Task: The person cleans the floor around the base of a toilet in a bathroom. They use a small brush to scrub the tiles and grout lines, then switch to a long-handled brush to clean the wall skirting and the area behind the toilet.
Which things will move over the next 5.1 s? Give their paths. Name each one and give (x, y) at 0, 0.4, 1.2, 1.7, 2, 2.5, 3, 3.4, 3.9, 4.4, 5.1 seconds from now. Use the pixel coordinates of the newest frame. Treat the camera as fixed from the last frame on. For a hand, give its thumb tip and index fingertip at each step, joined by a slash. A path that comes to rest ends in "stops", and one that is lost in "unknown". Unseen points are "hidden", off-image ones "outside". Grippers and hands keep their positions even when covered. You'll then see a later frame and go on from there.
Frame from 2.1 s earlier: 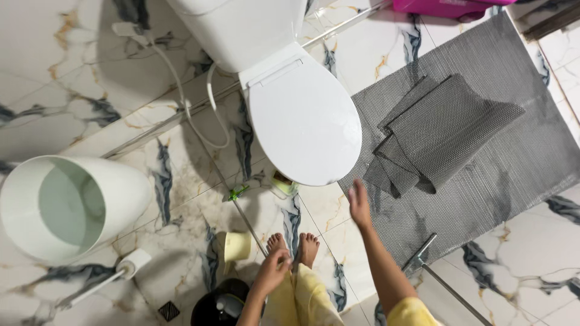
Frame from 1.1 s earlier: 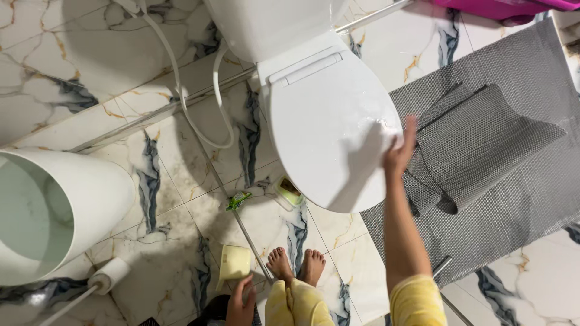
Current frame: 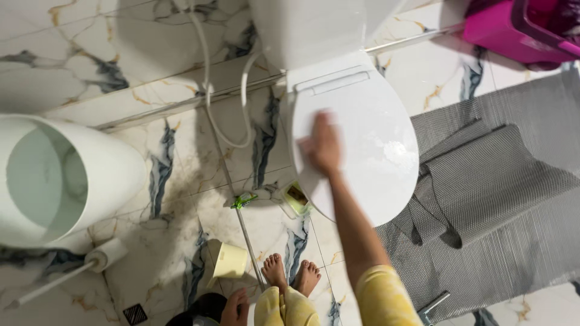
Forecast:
small wooden scrub brush: (297, 195) (297, 195) (297, 195) (297, 195) (297, 195) (297, 195) (297, 195) (297, 195) (297, 195) (297, 195) (282, 151)
crumpled green sachet: (244, 200) (244, 200) (244, 200) (244, 200) (244, 200) (244, 200) (244, 200) (244, 200) (274, 172) (282, 212) hidden
white bidet hose: (232, 145) (232, 145) (232, 145) (232, 145) (232, 145) (232, 145) (232, 145) (232, 145) (232, 145) (232, 145) (250, 129)
left hand: (252, 292)/(247, 280) (239, 284)/(244, 269) outside/(222, 310) outside (120, 316)/(126, 317) outside (203, 254)/(207, 248) (237, 161)/(244, 158) (272, 142)/(273, 140) (271, 148)/(271, 144) (257, 127)/(267, 125)
right hand: (303, 139)/(319, 116) (262, 233)/(265, 215) (314, 317)/(321, 302) outside outside/(219, 305) outside (263, 225)/(269, 221) (272, 176)/(274, 177) (265, 174)/(269, 168) (280, 210)/(288, 205) (299, 172)/(306, 169)

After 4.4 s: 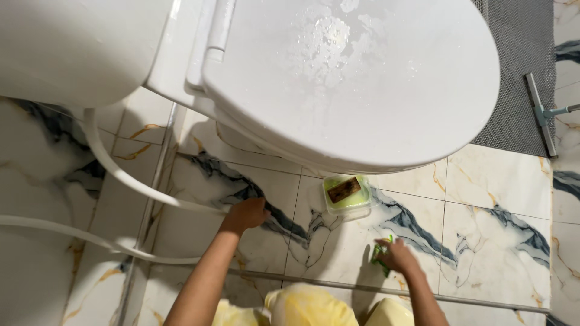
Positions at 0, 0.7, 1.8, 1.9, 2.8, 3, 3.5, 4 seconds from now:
small wooden scrub brush: (343, 190) (335, 178) (292, 169) (273, 167) (219, 167) (197, 228) (219, 204) (224, 190)
white bidet hose: (195, 260) (199, 254) (123, 295) (120, 302) outside outside outside (89, 307)
left hand: (266, 212)/(258, 207) (215, 223)/(224, 202) (120, 273)/(94, 273) (120, 271)/(96, 271) (58, 298)/(38, 296) (40, 310)/(33, 295) (52, 312)/(43, 285) (69, 288)/(62, 273)
right hand: (378, 255)/(375, 236) (336, 188)/(339, 173) (285, 184)/(285, 176) (276, 177)/(277, 169) (227, 179)/(214, 168) (206, 228)/(192, 219) (234, 210)/(223, 197) (236, 196)/(228, 184)

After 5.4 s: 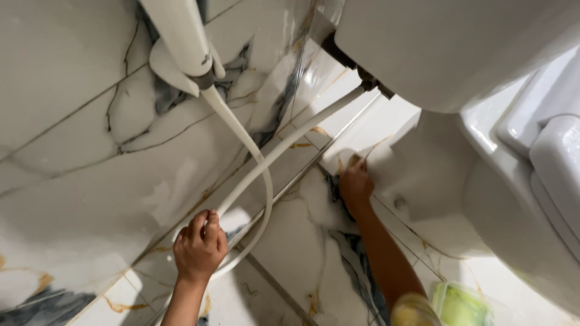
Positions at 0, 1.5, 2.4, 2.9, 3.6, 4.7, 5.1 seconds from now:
small wooden scrub brush: (355, 165) (378, 114) (295, 216) (266, 161) (326, 229) outside outside
clear plastic tub of green soap: (461, 306) (461, 306) (461, 306) (461, 306) (461, 306) (461, 306) (435, 297)
white bidet hose: (199, 249) (213, 246) (211, 235) (217, 228) (257, 259) (290, 262) (263, 239)
left hand: (212, 223)/(212, 213) (222, 221)/(222, 205) (220, 220)/(220, 205) (219, 231)/(217, 217) (263, 257)/(258, 247) (366, 307)/(330, 308) (404, 295)/(386, 275)
right hand: (345, 174)/(359, 162) (362, 120)/(374, 115) (333, 172)/(340, 168) (284, 157)/(273, 152) (338, 225)/(328, 236) outside outside

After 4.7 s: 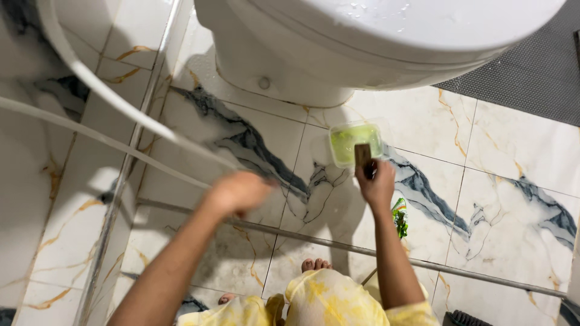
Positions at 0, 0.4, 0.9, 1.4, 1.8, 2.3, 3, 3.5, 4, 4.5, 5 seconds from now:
small wooden scrub brush: (363, 159) (369, 186) (363, 177) (305, 173) (311, 136) (306, 123) (346, 182) (321, 209) (306, 209) (340, 202) (399, 184)
clear plastic tub of green soap: (353, 145) (349, 136) (320, 128) (268, 120) (250, 121) (252, 118) (252, 118) (252, 118) (252, 118) (277, 118) (256, 112)
white bidet hose: (231, 181) (201, 173) stops
left hand: (273, 179)/(250, 197) (329, 149)/(312, 142) (291, 131)/(290, 119) (244, 127)/(233, 114) (225, 120)/(200, 93) (225, 116)/(208, 89) (307, 112)/(315, 89) (318, 116)/(330, 95) (301, 121)/(309, 99) (287, 120)/(290, 99) (248, 116)/(245, 90)
right hand: (358, 167)/(370, 162) (361, 196)/(371, 175) (361, 189)/(362, 172) (310, 181)/(300, 171) (314, 149)/(312, 134) (307, 139)/(308, 124) (348, 191)/(346, 179) (320, 217)/(322, 207) (308, 215)/(305, 203) (342, 214)/(341, 196) (392, 193)/(406, 173)

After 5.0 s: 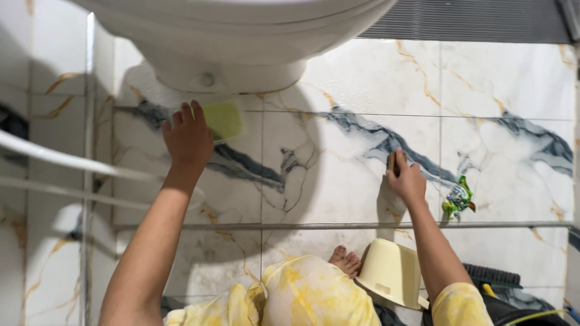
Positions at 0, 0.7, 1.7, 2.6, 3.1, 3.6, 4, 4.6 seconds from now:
small wooden scrub brush: (393, 163) (212, 112) (417, 120) (482, 196) (480, 205) (483, 203) (477, 204) (476, 269)
clear plastic tub of green soap: (218, 121) (207, 126) (220, 118) stops
pale yellow water dipper: (391, 272) (391, 272) (391, 272) (391, 272) (391, 272) (391, 272) (391, 272) (405, 267)
left hand: (206, 131)/(193, 104) (195, 141)/(180, 119) (346, 152)/(336, 121) (339, 131)/(346, 114) (340, 132)/(346, 116) (338, 135)/(346, 117) (350, 134)/(356, 117) (404, 275)/(422, 273)
right hand: (388, 174)/(398, 149) (222, 126)/(218, 102) (415, 138)/(420, 111) (471, 199)/(496, 192) (478, 197)/(498, 192) (475, 205)/(498, 195) (470, 200)/(496, 192) (479, 262)/(498, 252)

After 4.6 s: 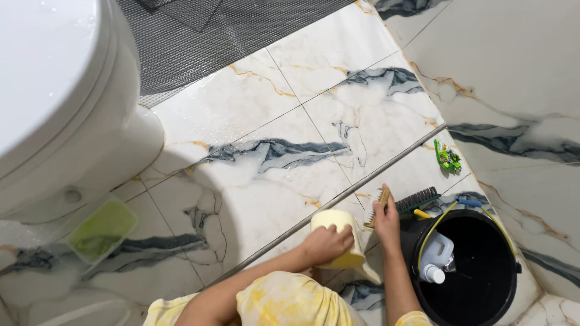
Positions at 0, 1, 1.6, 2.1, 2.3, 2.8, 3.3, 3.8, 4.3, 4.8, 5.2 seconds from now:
small wooden scrub brush: (379, 206) (185, 204) (109, 267) (182, 208) (185, 213) (227, 200) (250, 200) (238, 182) (247, 177) (323, 112) (408, 98)
clear plastic tub of green soap: (101, 231) (101, 231) (101, 231) (101, 231) (101, 231) (69, 229) (107, 221) (196, 201) (255, 184) (258, 177) (258, 177)
pale yellow water dipper: (337, 240) outside outside outside hidden hidden hidden hidden hidden hidden hidden
right hand: (377, 200)/(384, 184) (188, 201)/(158, 183) (94, 256)/(73, 262) (181, 195)/(175, 200) (184, 199)/(177, 198) (229, 192)/(225, 185) (253, 190)/(247, 183) (237, 187)/(240, 165) (253, 191)/(253, 167) (314, 126)/(321, 108) (388, 85)/(394, 99)

